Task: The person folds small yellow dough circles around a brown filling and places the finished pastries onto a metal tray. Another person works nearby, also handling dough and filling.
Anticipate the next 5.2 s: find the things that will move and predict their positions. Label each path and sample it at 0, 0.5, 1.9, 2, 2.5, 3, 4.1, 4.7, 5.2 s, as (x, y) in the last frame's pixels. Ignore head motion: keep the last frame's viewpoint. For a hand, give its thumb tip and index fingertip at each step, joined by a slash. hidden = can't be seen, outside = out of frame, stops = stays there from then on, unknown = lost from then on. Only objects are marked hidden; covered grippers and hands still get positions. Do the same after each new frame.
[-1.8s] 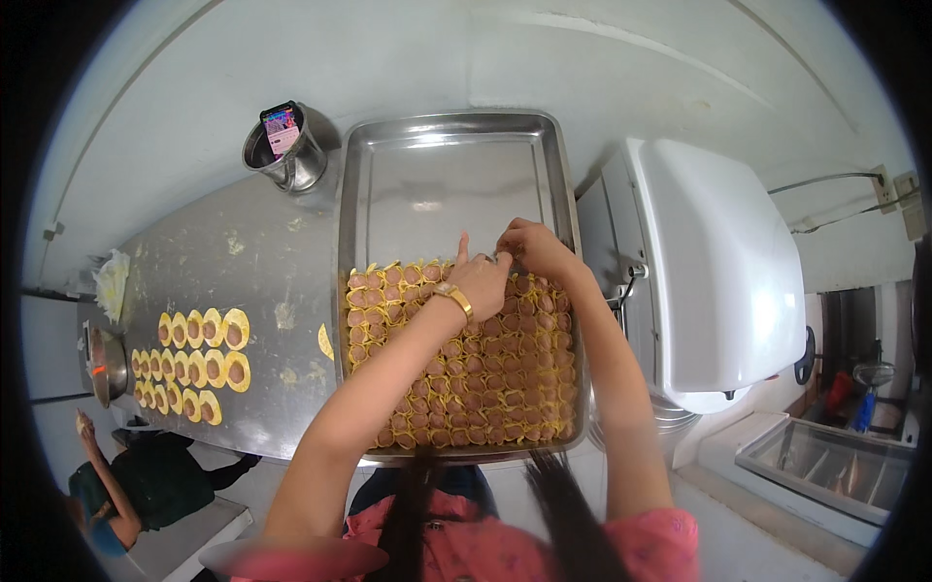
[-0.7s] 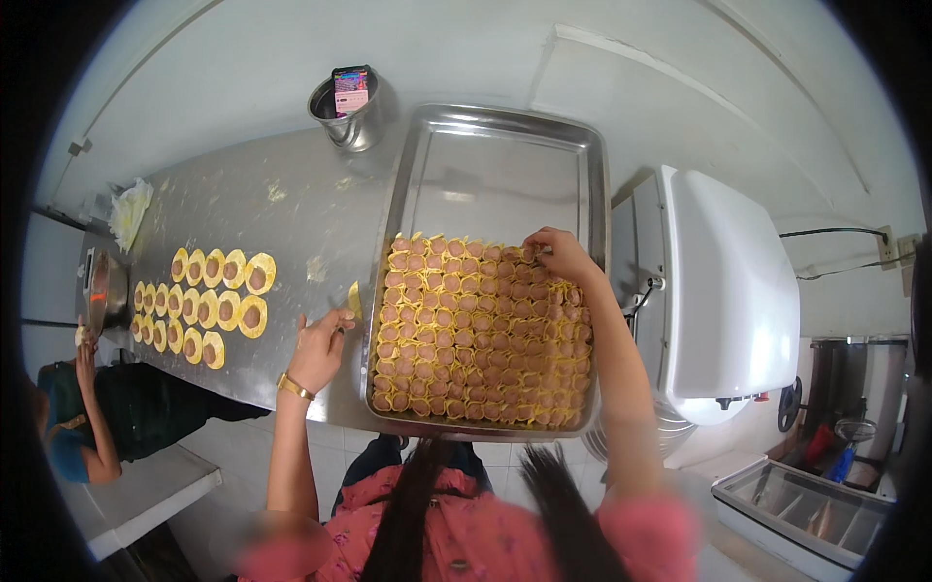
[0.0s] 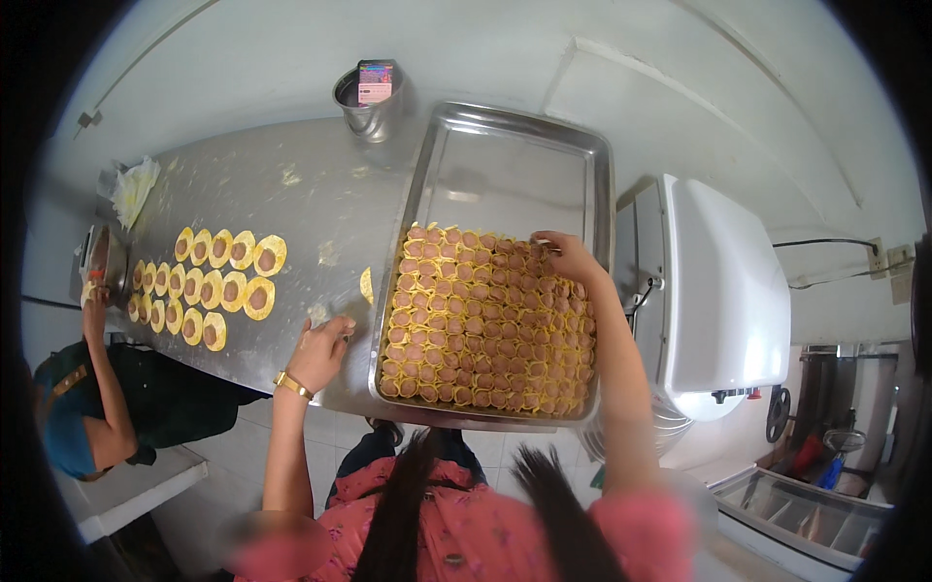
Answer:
yellow dough wrapper with brown filling: (184, 244) (184, 244) (206, 254) (242, 294) (327, 355) (321, 359) (321, 371) stops
left hand: (336, 341)/(349, 324) (287, 340)/(293, 330) (205, 253)/(213, 243) (236, 284)/(249, 273) (316, 354)/(328, 344) (321, 363)/(319, 356) (328, 379)/(324, 364) (324, 376)/(320, 359) (329, 370)/(325, 358)
right hand: (553, 253)/(535, 235) (555, 219)/(545, 199) (299, 300)/(299, 287) (294, 310)/(295, 301) (344, 370)/(346, 353) (333, 372)/(338, 355) (338, 380)/(329, 360) (338, 377)/(331, 359) (339, 374)/(332, 354)

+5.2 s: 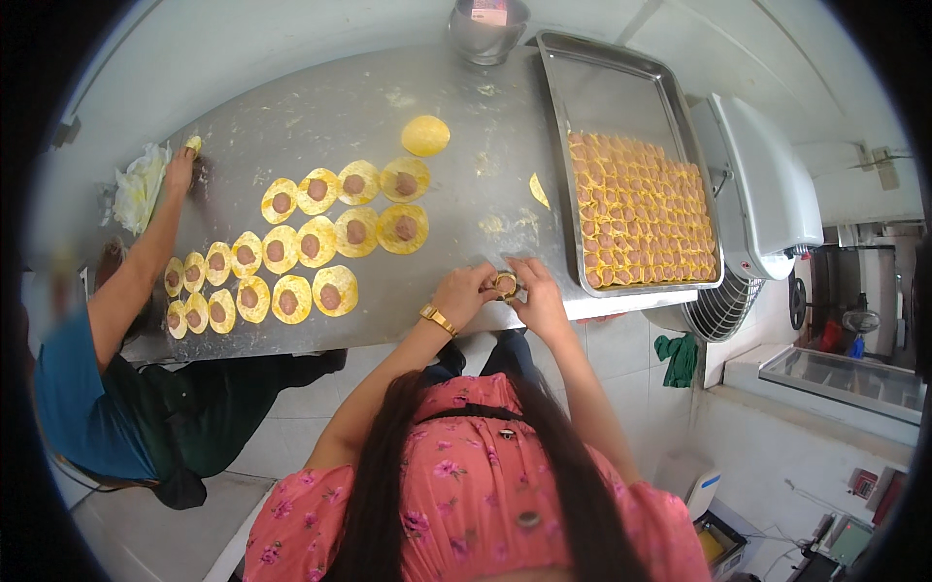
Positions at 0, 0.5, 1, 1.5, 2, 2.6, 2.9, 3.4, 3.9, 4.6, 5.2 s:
yellow dough wrapper with brown filling: (504, 285) (502, 282) (595, 235) (672, 146) (647, 155) hidden hidden hidden hidden hidden hidden
yellow dough wrapper with brown filling: (280, 201) (280, 201) (280, 201) (283, 194) (463, 205) (571, 212) (520, 249) (499, 272) (507, 268) (515, 277) (511, 281)
left hand: (499, 291)/(490, 280) (334, 211)/(333, 207) (263, 217)/(261, 222) (247, 223)/(254, 214) (390, 236)/(391, 214) (514, 224)/(519, 209) (488, 249)/(493, 238) (486, 289)/(483, 268) (491, 272)/(488, 272) (494, 285)/(494, 274) (500, 291)/(498, 272)
right hand: (514, 291)/(508, 269) (509, 289)/(502, 269) (591, 250)/(594, 220) (673, 154)/(670, 138) (658, 164)/(642, 153) (636, 138)/(630, 128) (530, 235)/(521, 233) (522, 275)/(511, 260) (523, 274)/(522, 260) (529, 281)/(524, 265) (527, 284)/(519, 270)

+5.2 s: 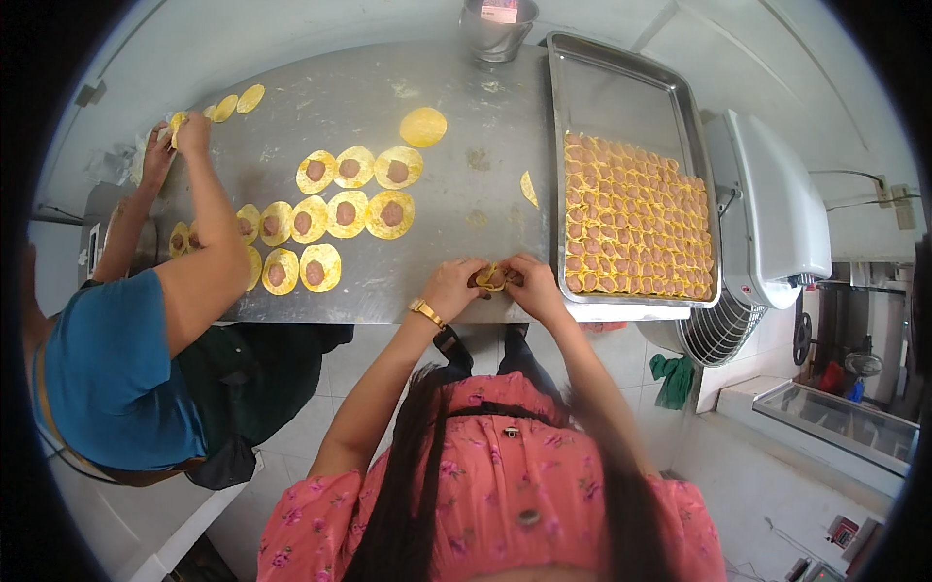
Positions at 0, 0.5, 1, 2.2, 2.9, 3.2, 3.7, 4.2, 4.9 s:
yellow dough wrapper with brown filling: (492, 276) (489, 277) (490, 274) (494, 267) (501, 259) (500, 258) (497, 255) (487, 259) (487, 252)
left hand: (483, 287)/(482, 267) (490, 288)/(478, 271) (486, 286)/(479, 270) (492, 278)/(486, 263) (491, 268)/(491, 253) (489, 266)/(490, 250) (485, 265)/(485, 248) (478, 266)/(476, 253) (475, 267)/(480, 256)
right hand: (510, 282)/(502, 267) (506, 283)/(493, 267) (513, 280)/(502, 253) (508, 276)/(502, 257) (513, 267)/(506, 247) (511, 268)/(504, 248) (508, 259)/(501, 236) (502, 261)/(496, 245) (496, 260)/(489, 239)

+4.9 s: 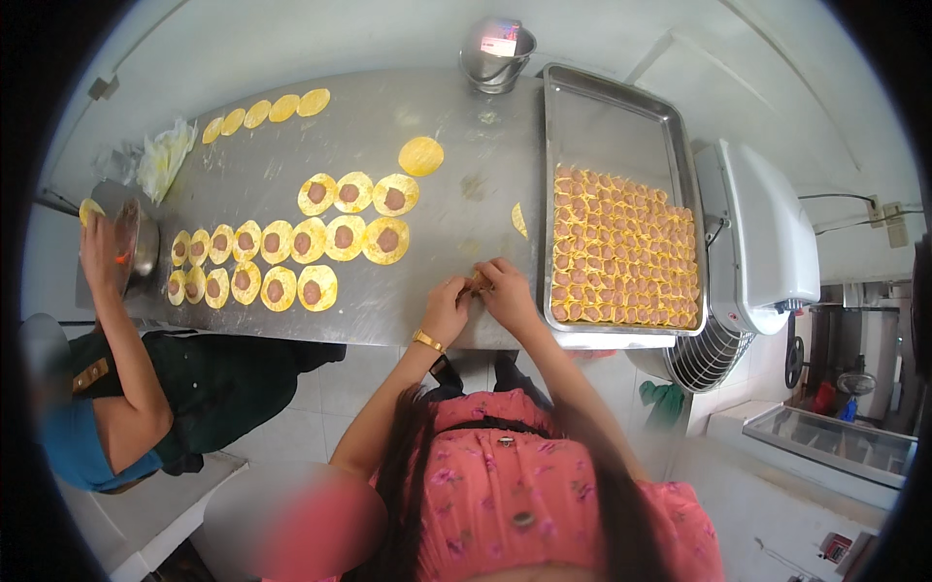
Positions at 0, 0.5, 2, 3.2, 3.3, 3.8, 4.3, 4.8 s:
yellow dough wrapper with brown filling: (476, 281) (672, 190) (663, 199) hidden hidden hidden hidden hidden
yellow dough wrapper with brown filling: (395, 195) (395, 195) (395, 195) (402, 195) (397, 194) (470, 273) (474, 285) (478, 280)
left hand: (464, 295)/(470, 284) (434, 312)/(436, 307) (452, 324)/(455, 316) (389, 200)/(382, 205) (385, 195)/(379, 198) (447, 260)/(448, 255) (460, 293)/(464, 276) (465, 290)/(460, 284)
right hand: (484, 288)/(478, 268) (669, 198)/(670, 180) (668, 202)/(655, 192) (552, 253)/(534, 233) (530, 257)/(511, 238) (493, 265)/(490, 260) (489, 297)/(486, 280) (488, 295)/(490, 272)

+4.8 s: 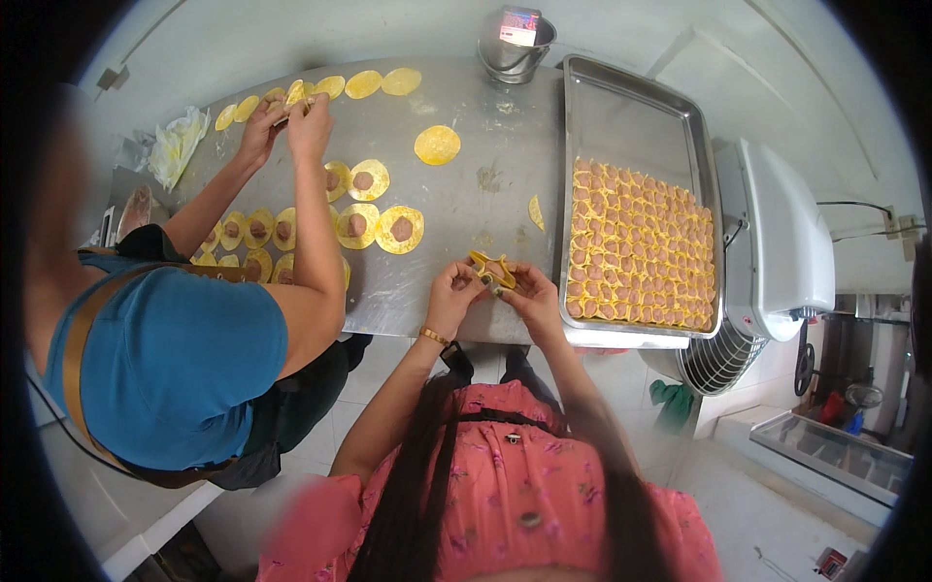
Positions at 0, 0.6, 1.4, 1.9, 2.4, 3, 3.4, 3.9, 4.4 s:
yellow dough wrapper with brown filling: (494, 272) (497, 289) (500, 294) (503, 292) (503, 293) (507, 285) stops
left hand: (480, 281)/(476, 275) (482, 294)/(479, 285) (495, 304)/(488, 289) (496, 304)/(494, 283) (500, 303)/(495, 286) (497, 292)/(498, 276) stops
right hand: (504, 288)/(506, 264) (511, 299)/(505, 279) (515, 296)/(507, 284) (516, 301)/(513, 281) (519, 301)/(513, 280) (520, 289)/(516, 275) (514, 288)/(507, 275) (515, 291)/(511, 269) (516, 281)/(508, 264)

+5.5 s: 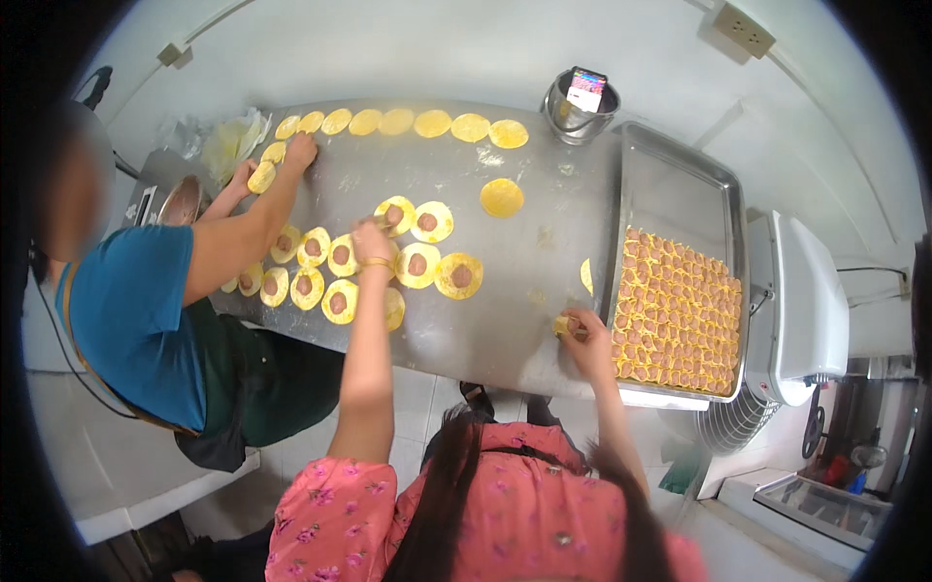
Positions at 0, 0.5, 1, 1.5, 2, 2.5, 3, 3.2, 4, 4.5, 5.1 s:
yellow dough wrapper with brown filling: (562, 326) (744, 270) (714, 260) (712, 265) (714, 266) hidden hidden hidden hidden hidden hidden
yellow dough wrapper with brown filling: (393, 215) (375, 206) (475, 234) (588, 265) (604, 295) (595, 315) (529, 327) (531, 329) (541, 334) stops
left hand: (383, 226)/(380, 222) (352, 204)/(358, 204) (422, 238)/(433, 232) (534, 262)/(540, 255) (555, 291)/(562, 283) (558, 305)/(565, 298) (506, 334)/(512, 321) (511, 335)/(514, 322) (522, 337)/(521, 330) (537, 342)/(534, 326) (539, 342)/(533, 328)
right hand: (564, 335)/(566, 313) (740, 281)/(743, 260) (721, 264)/(713, 254) (722, 272)/(711, 258) (721, 266)/(712, 256) (612, 285)/(598, 282) (550, 330)/(544, 318) (545, 335)/(542, 321) (552, 343)/(551, 321) (552, 332)/(548, 325) (559, 336)/(552, 322)

